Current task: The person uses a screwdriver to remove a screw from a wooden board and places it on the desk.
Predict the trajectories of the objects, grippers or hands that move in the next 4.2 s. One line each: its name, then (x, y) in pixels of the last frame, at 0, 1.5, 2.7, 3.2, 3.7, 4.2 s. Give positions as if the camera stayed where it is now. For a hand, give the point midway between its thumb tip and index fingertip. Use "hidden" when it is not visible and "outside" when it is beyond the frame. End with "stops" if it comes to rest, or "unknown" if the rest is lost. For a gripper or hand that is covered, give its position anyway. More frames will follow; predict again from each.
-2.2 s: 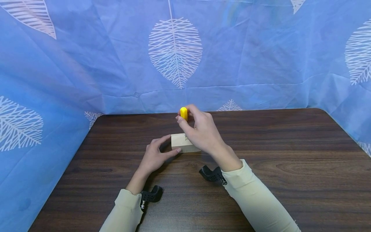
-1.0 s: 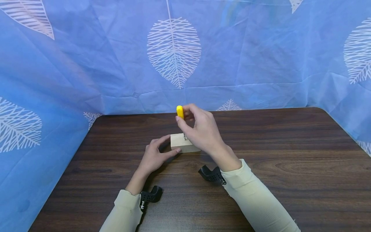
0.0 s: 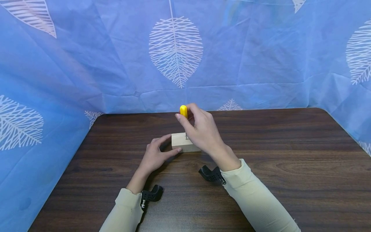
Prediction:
yellow-handled screwdriver: (184, 117) (187, 114) (270, 157) (270, 158) (270, 158) hidden
small metal screw: (187, 137) (186, 138) (186, 138) (187, 138) (184, 135) (233, 155)
right hand: (183, 115) (188, 108) (268, 141) (191, 137) (190, 135) (238, 156)

